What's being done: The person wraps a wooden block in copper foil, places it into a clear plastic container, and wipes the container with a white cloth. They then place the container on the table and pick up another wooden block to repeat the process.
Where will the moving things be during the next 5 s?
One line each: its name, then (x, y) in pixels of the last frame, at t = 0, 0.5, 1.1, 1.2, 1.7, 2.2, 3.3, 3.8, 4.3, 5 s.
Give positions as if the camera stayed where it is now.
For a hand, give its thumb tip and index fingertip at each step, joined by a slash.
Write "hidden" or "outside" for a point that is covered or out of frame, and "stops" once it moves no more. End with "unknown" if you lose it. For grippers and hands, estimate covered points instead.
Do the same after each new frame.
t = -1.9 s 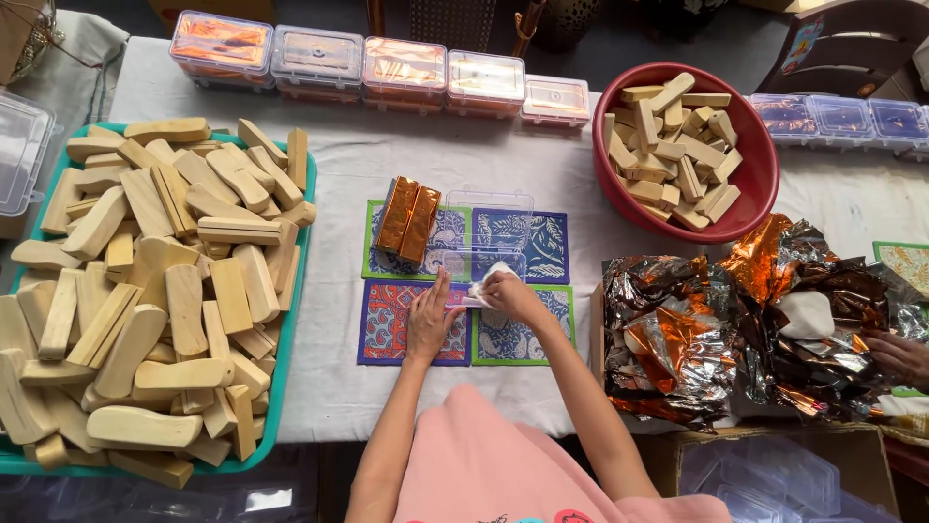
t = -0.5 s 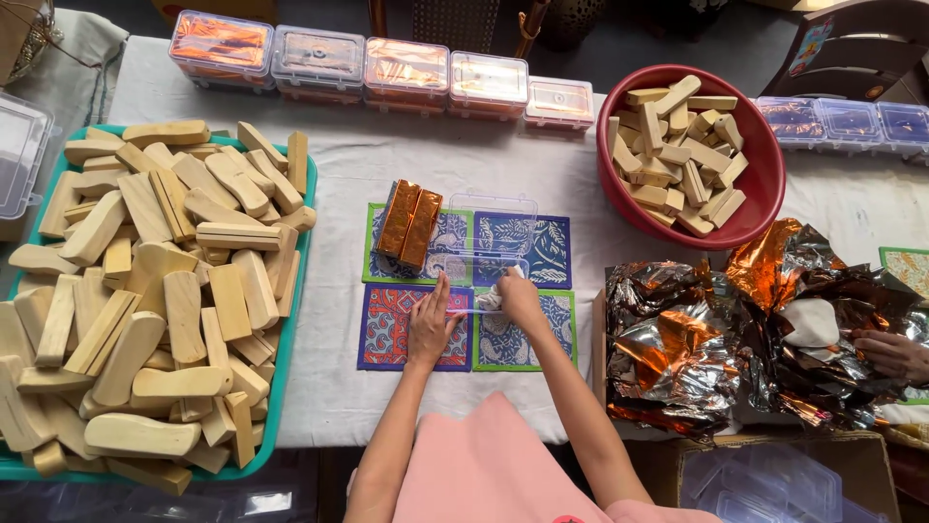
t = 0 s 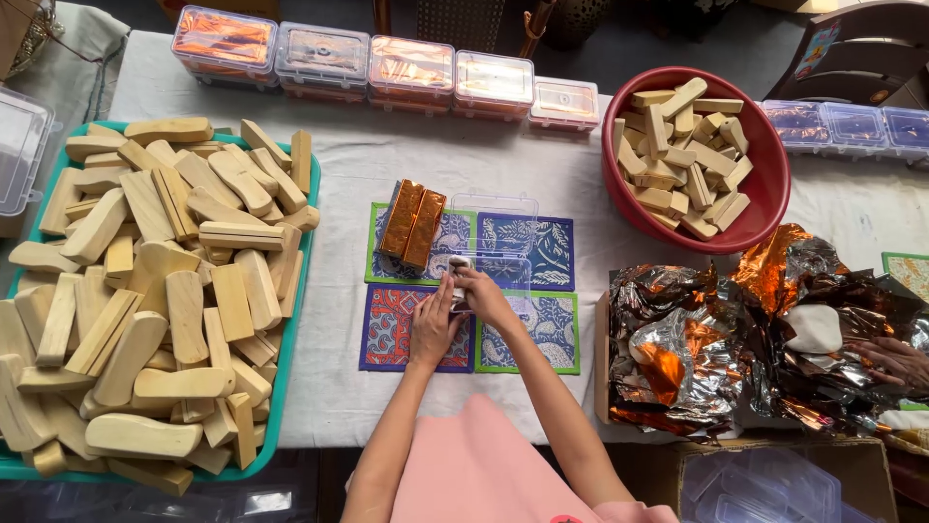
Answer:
white wiping cloth: (459, 275) (498, 283) (461, 291) (458, 289) (494, 275) (486, 284) (402, 267) (346, 293) stops
left hand: (464, 317)/(450, 278) (467, 316)/(448, 277) (462, 317)/(449, 278) (461, 316)/(449, 278) (467, 318)/(447, 279) (465, 318)/(447, 279) (370, 291)/(370, 297) (399, 281)/(396, 273) (431, 245)/(408, 218) (432, 251)/(397, 235)
right hand: (463, 288)/(448, 276) (507, 285)/(502, 279) (462, 299)/(461, 295) (458, 293)/(456, 284) (504, 288)/(510, 264) (493, 291)/(495, 294) (471, 324)/(473, 300) (473, 317)/(477, 287) (486, 307)/(477, 296) (482, 295)/(484, 281)

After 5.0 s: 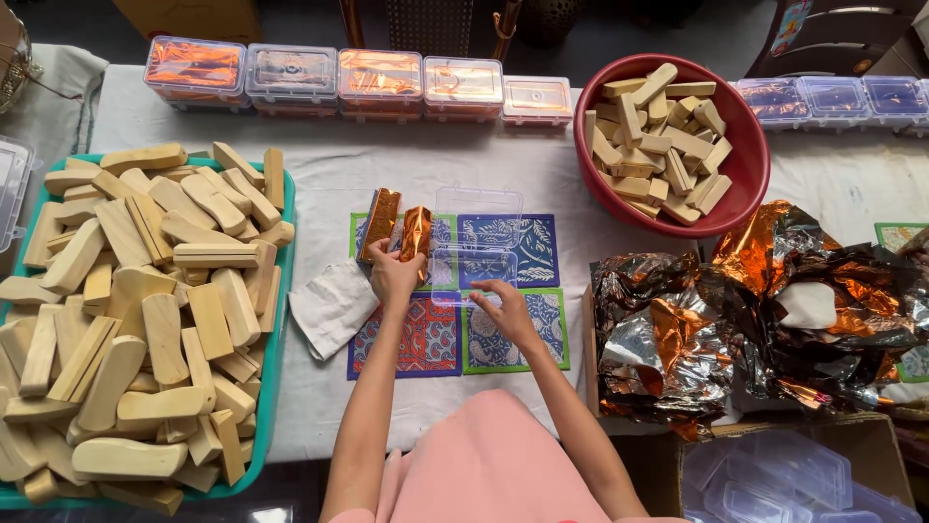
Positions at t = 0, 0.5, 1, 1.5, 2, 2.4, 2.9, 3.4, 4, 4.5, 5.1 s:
copper foil-wrapped block: (415, 243) (464, 248) (478, 260) (495, 246) (485, 269) (476, 279) (480, 288) (483, 288) (481, 287) (473, 287) (474, 288)
left hand: (420, 256)/(385, 242) (463, 270)/(446, 247) (474, 286)/(466, 257) (484, 276)/(476, 246) (458, 298)/(454, 287) (462, 292)/(450, 280) (474, 299)/(473, 276) (476, 300)/(474, 276) (476, 300)/(475, 275) (450, 270)/(449, 266) (448, 263)/(444, 259)
right hand: (471, 297)/(473, 283) (492, 262)/(476, 261) (507, 269)/(501, 266) (533, 252)/(530, 251) (508, 257)/(508, 257) (500, 266)/(502, 268) (496, 273)/(499, 267) (505, 282)/(505, 263) (486, 296)/(497, 265) (480, 304)/(476, 274) (478, 304)/(475, 274)

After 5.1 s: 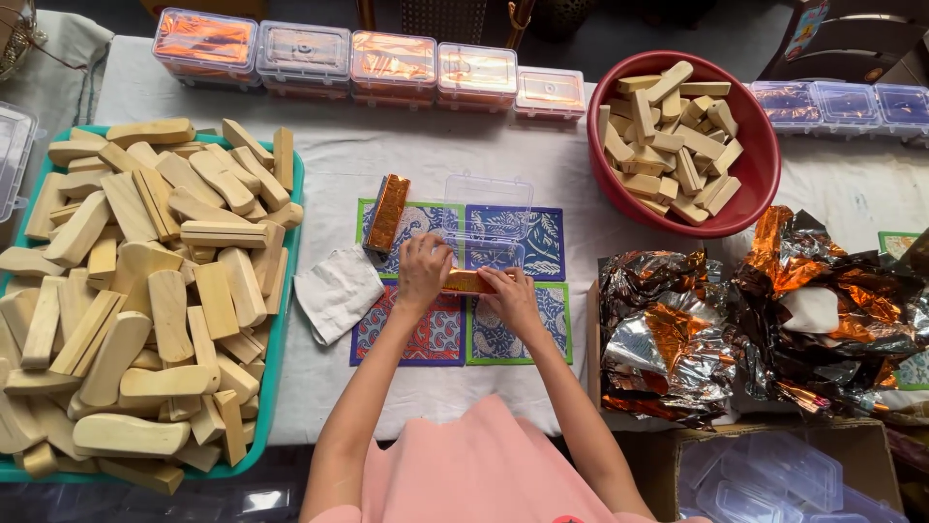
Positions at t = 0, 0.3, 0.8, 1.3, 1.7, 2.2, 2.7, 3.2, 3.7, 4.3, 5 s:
copper foil-wrapped block: (386, 214) (386, 214) (391, 207) (457, 239) (491, 252) (510, 253) (483, 261) stops
left hand: (452, 256)/(448, 252) (451, 261)/(446, 256) (403, 221)/(372, 194) (449, 247)/(431, 235) (479, 265)/(473, 246) (462, 275)/(451, 249) (445, 274)/(439, 255) (460, 264)/(454, 256) (469, 264)/(467, 251) (468, 263)/(467, 248) (425, 263)/(424, 263)
right hand: (480, 298)/(479, 268) (480, 297)/(479, 267) (482, 297)/(481, 268) (486, 258)/(487, 240) (508, 258)/(497, 253) (531, 253)/(526, 251) (500, 253)/(495, 254) (493, 253)/(494, 250) (490, 253)/(494, 246) (488, 270)/(491, 250) (520, 239)/(536, 221)

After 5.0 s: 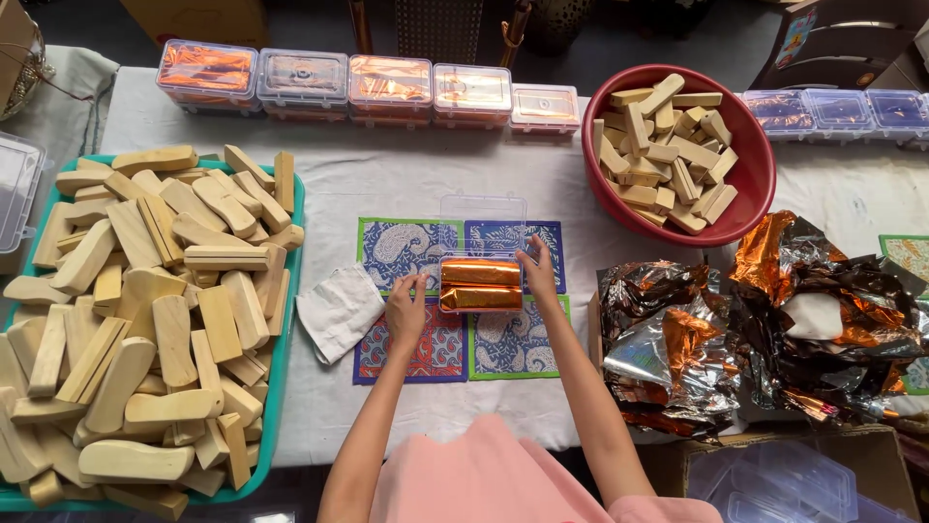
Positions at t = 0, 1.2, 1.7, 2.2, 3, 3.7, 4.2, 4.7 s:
left hand: (424, 276)/(423, 277) (458, 283)/(441, 269) (448, 293)/(435, 271) (461, 317)/(443, 272) (458, 322)/(441, 276) (459, 320)/(441, 277) (455, 316)/(441, 276) (361, 316)/(356, 304)
right hand: (519, 250)/(534, 232) (509, 292)/(518, 264) (499, 289)/(513, 260) (492, 315)/(508, 271) (497, 317)/(507, 275) (496, 317)/(507, 275) (496, 318)/(506, 275) (500, 328)/(526, 288)

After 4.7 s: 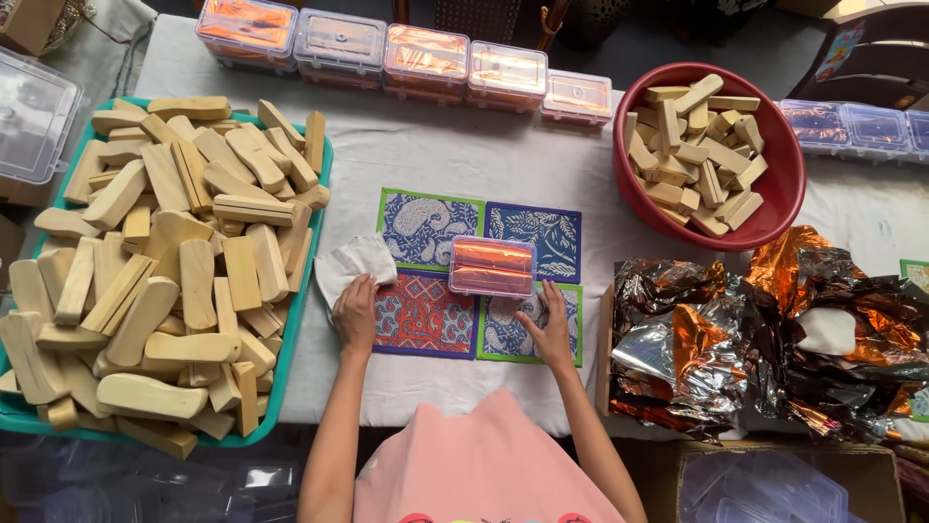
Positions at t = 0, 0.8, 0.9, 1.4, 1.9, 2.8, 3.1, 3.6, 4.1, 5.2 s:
clear plastic container with hinged lid: (492, 267) (495, 267) (494, 265) (493, 269) (495, 271) (496, 279) (498, 283) (488, 285) (503, 299) (480, 286)
white wiping cloth: (356, 269) (504, 269) (503, 268) (510, 284) (488, 271) (507, 269) (468, 274) (510, 265) (539, 273) (516, 274)
left hand: (378, 288)/(374, 275) (495, 297)/(490, 274) (459, 282)/(450, 265) (457, 286)/(450, 277) (454, 289)/(449, 275) (458, 296)/(455, 272) (470, 295)/(443, 272) (475, 297)/(448, 263) (462, 278)/(462, 278) (442, 267)/(432, 261)
right hand: (515, 314)/(545, 278) (507, 260)/(521, 230) (480, 261)/(499, 229) (489, 281)/(501, 249) (460, 273)/(467, 238) (483, 259)/(499, 252) (439, 278)/(454, 254) (505, 261)/(514, 256) (543, 259)/(529, 269) (524, 267)/(512, 269)

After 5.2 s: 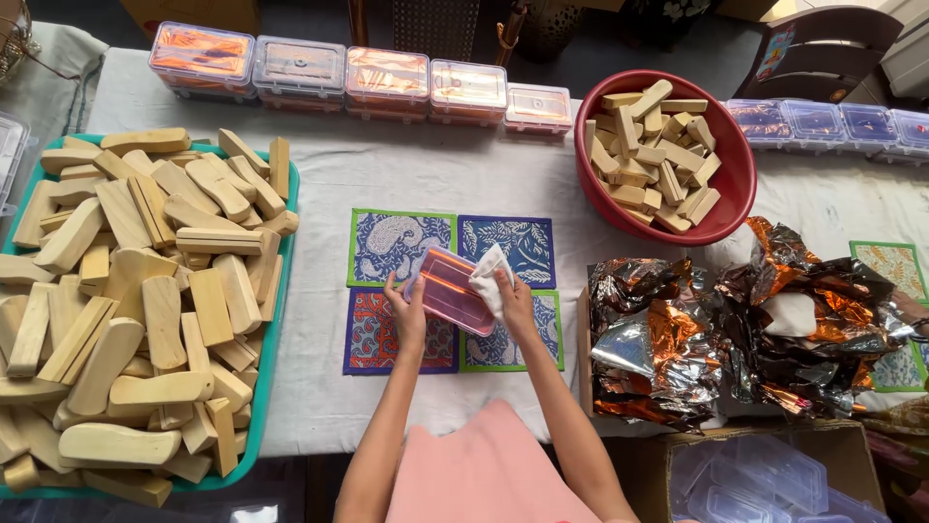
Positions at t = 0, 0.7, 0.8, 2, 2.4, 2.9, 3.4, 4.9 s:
clear plastic container with hinged lid: (456, 292) (473, 285) (474, 285) (475, 282) (474, 283) (476, 284) (468, 298) (531, 105)
white wiping cloth: (491, 278) (460, 288) (462, 291) (504, 287) (422, 306) (303, 298) stops
left hand: (417, 276)/(406, 271) (441, 309)/(423, 285) (441, 309)/(420, 283) (443, 316)/(431, 292) (404, 319)/(405, 301) (370, 312)/(363, 301) (439, 298)/(422, 279) (446, 284)/(443, 263)
right hand: (498, 270)/(487, 273) (436, 290)/(440, 260) (441, 297)/(441, 267) (514, 303)/(515, 288) (450, 313)/(445, 303) (507, 293)/(526, 270) (474, 331)/(510, 312) (538, 123)/(532, 128)

